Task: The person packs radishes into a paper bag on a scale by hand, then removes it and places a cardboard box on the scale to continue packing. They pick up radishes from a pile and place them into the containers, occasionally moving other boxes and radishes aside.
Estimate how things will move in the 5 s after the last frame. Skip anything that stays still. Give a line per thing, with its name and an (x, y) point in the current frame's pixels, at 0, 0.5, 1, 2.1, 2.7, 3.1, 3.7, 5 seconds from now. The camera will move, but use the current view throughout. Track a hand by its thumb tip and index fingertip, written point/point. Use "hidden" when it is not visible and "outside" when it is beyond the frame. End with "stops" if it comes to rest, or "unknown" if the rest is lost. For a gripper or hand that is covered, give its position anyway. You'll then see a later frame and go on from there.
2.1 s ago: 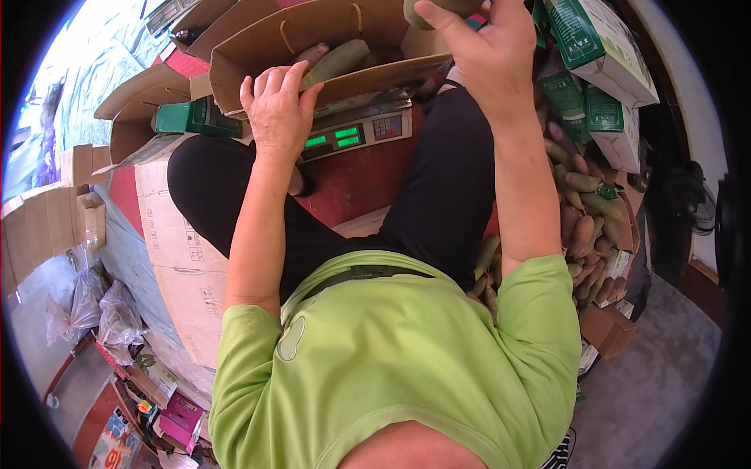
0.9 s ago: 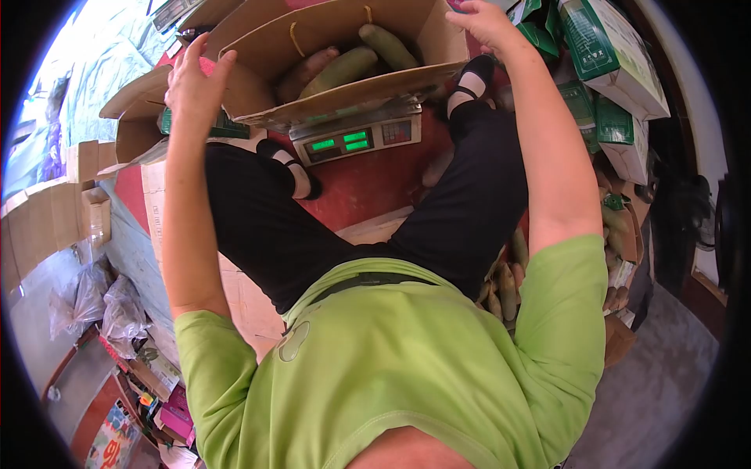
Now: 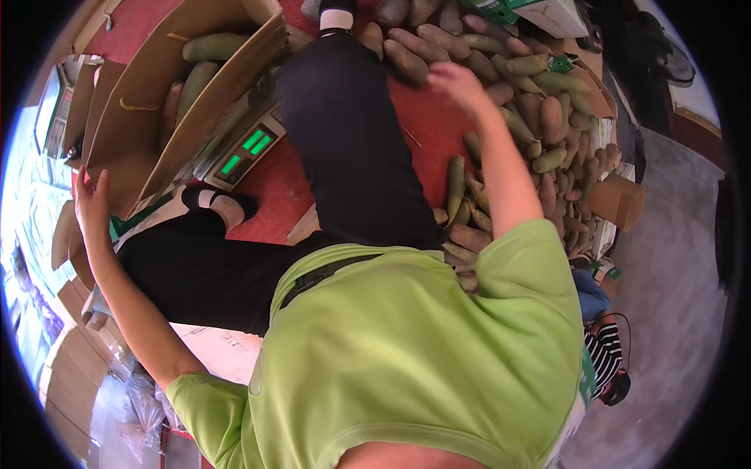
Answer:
brown paper bag with rope handles: (182, 100) (182, 100) (182, 100) (182, 100) (167, 101) (191, 87) (172, 96) (124, 400)
long green radish: hidden hidden (419, 159) (407, 41) (164, 144) stops
left hand: (102, 172)/(84, 167) (129, 183)/(100, 164) (164, 182)/(132, 164) (176, 185)/(141, 167) (177, 191)/(138, 171) (109, 216)/(82, 202) (113, 193)/(113, 203) (160, 448)/(161, 440)
right hand: (426, 78)/(428, 69) (441, 192)/(449, 196) (427, 178)/(442, 172) (403, 72)/(411, 39) (131, 49)/(121, 16) outside outside (71, 384)/(70, 368)

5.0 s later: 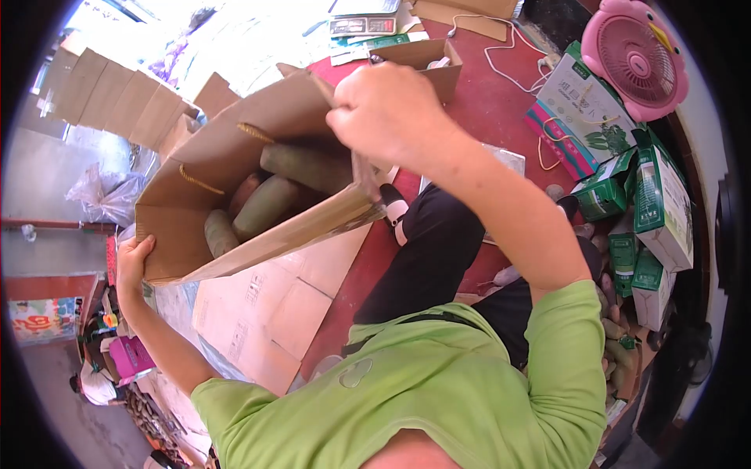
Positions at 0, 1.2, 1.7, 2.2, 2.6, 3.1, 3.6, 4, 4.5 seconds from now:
brown paper bag with rope handles: (261, 188) (285, 273) (405, 275) stops
green and white cardboard radish box: (663, 202) (663, 202) (663, 202) (667, 208) (671, 207) (675, 234) (645, 135) (571, 111) (515, 149)
left hand: (151, 237)/(159, 237) (223, 256)/(219, 255) (382, 138)/(388, 122) (519, 176)/(532, 170) (516, 173)/(529, 165) (510, 168)/(521, 161) (604, 63)/(616, 78) (552, 75)/(554, 73) (495, 162)/(507, 158)
right hand: (339, 113)/(357, 116) (436, 154)/(430, 150) (651, 201)/(643, 208) (667, 222)/(647, 237) (665, 229)/(658, 240) (646, 316)/(645, 298) (655, 280)/(650, 245) (634, 237)/(625, 204) (586, 262)/(586, 256)

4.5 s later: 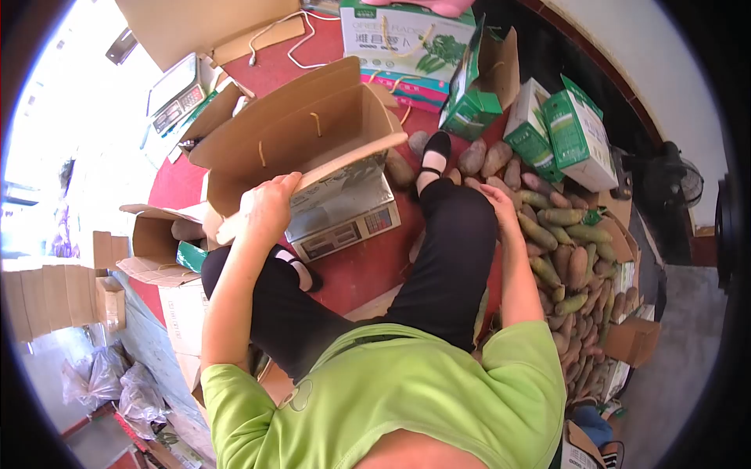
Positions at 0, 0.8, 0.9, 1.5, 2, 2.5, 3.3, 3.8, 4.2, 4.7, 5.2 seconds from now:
green and white cardboard radish box: (307, 158) (342, 167) (342, 162) (337, 164) (326, 165) (319, 170) (314, 172) (328, 173) (336, 167) (334, 162) (331, 156)
slender green radish: (479, 309) (479, 309) (479, 309) (479, 309) (479, 309) (479, 309) (479, 309) (479, 309) (479, 308) (469, 293) hidden
green radish: hidden (512, 326) (512, 326) (513, 333) (508, 322) (509, 246) (308, 178) stops
left hand: (285, 194)/(297, 178) (283, 206)/(290, 184) (278, 208)/(286, 189) (269, 218)/(284, 195) stops
right hand: (479, 193)/(479, 185) (436, 282)/(440, 279) (437, 290)/(439, 288) (499, 313)/(503, 304) (494, 313)/(498, 308) (519, 243)/(525, 232) (381, 105)/(375, 101) (487, 231)/(487, 226) (479, 306)/(492, 300) (458, 300)/(478, 285) (461, 293)/(469, 283)

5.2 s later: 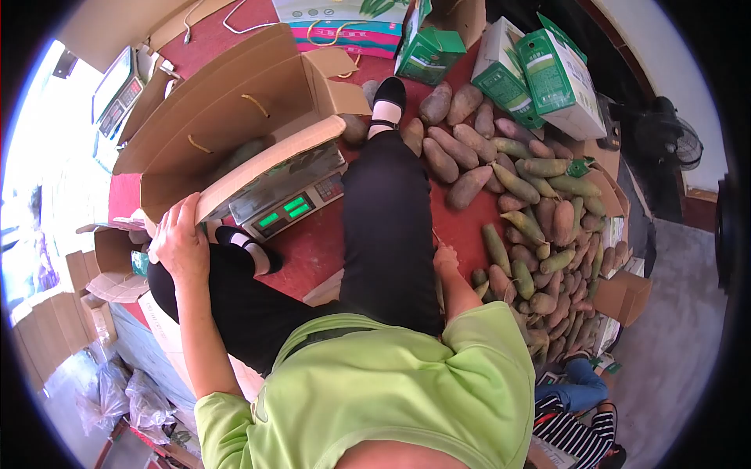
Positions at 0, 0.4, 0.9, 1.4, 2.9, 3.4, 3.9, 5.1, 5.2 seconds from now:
green and white cardboard radish box: (241, 135) (230, 138) (223, 151) (221, 147) (234, 139) (226, 145) (216, 155) (239, 146) (242, 143)
plump green radish: hidden hidden (479, 106) (296, 89) (309, 122) (309, 122) (309, 122) hidden hidden
green radish with long root: hidden hidden hidden hidden (452, 232) (458, 199) (456, 52) hidden hidden
right hand: (433, 256)/(442, 245) (428, 246)/(436, 234) (481, 119)/(512, 88) (275, 90)/(291, 50) (433, 243)/(450, 242) (436, 213)/(452, 198) (401, 81)/(441, 37) (458, 219)/(467, 209) (455, 230)/(465, 218)

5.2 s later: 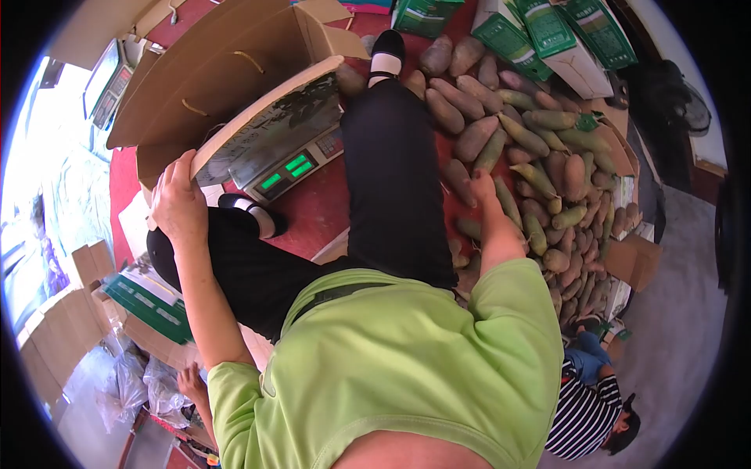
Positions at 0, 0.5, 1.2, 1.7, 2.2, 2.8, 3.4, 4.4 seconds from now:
green and white cardboard radish box: (235, 96) (236, 92) (227, 91) (223, 98) (217, 102) (227, 101) (246, 96) (234, 99)
brownish red radish: hidden hidden hidden (464, 103) outside hidden hidden hidden
right hand: (464, 182)/(474, 169) (448, 206)/(461, 177) (432, 196)/(445, 178) (454, 116)/(478, 96) (265, 5)/outside (321, 29)/(320, 5) (458, 212)/(464, 205) (443, 221)/(461, 213)

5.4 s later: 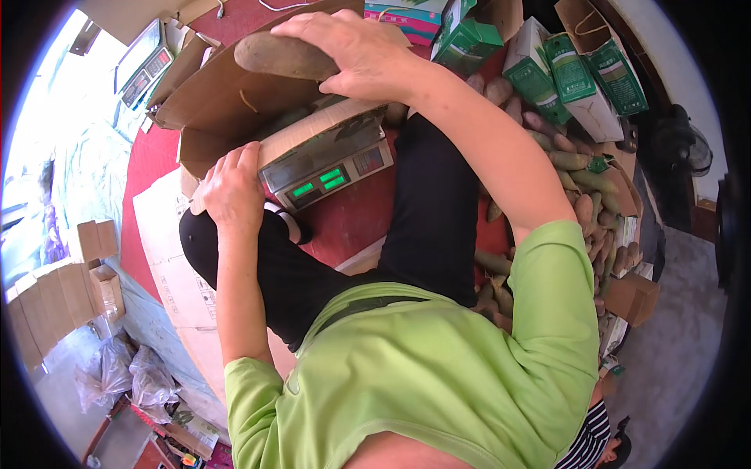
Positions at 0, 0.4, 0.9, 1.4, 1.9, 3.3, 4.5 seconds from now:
green and white cardboard radish box: (282, 111) (291, 103) (305, 100) (313, 101) (313, 101) (281, 119) (321, 95)
large brownish green radish: (287, 56) (329, 90) (329, 90) hidden hidden hidden hidden
small green radish: (494, 263) (494, 263) (494, 263) (494, 263) (494, 263) (494, 263) (485, 243)
left hand: (246, 164)/(254, 145) (246, 164)/(255, 143) (256, 156)/(256, 130) (256, 145)/(243, 125) (250, 144)/(234, 121) (249, 148)/(238, 137) (245, 142)/(240, 125)
right hand: (329, 79)/(283, 32) (403, 64)/(400, 31) (462, 210)/(464, 201) (456, 257)/(464, 250) (449, 273)/(461, 254) (304, 74)/(286, 30) (479, 238)/(493, 235)

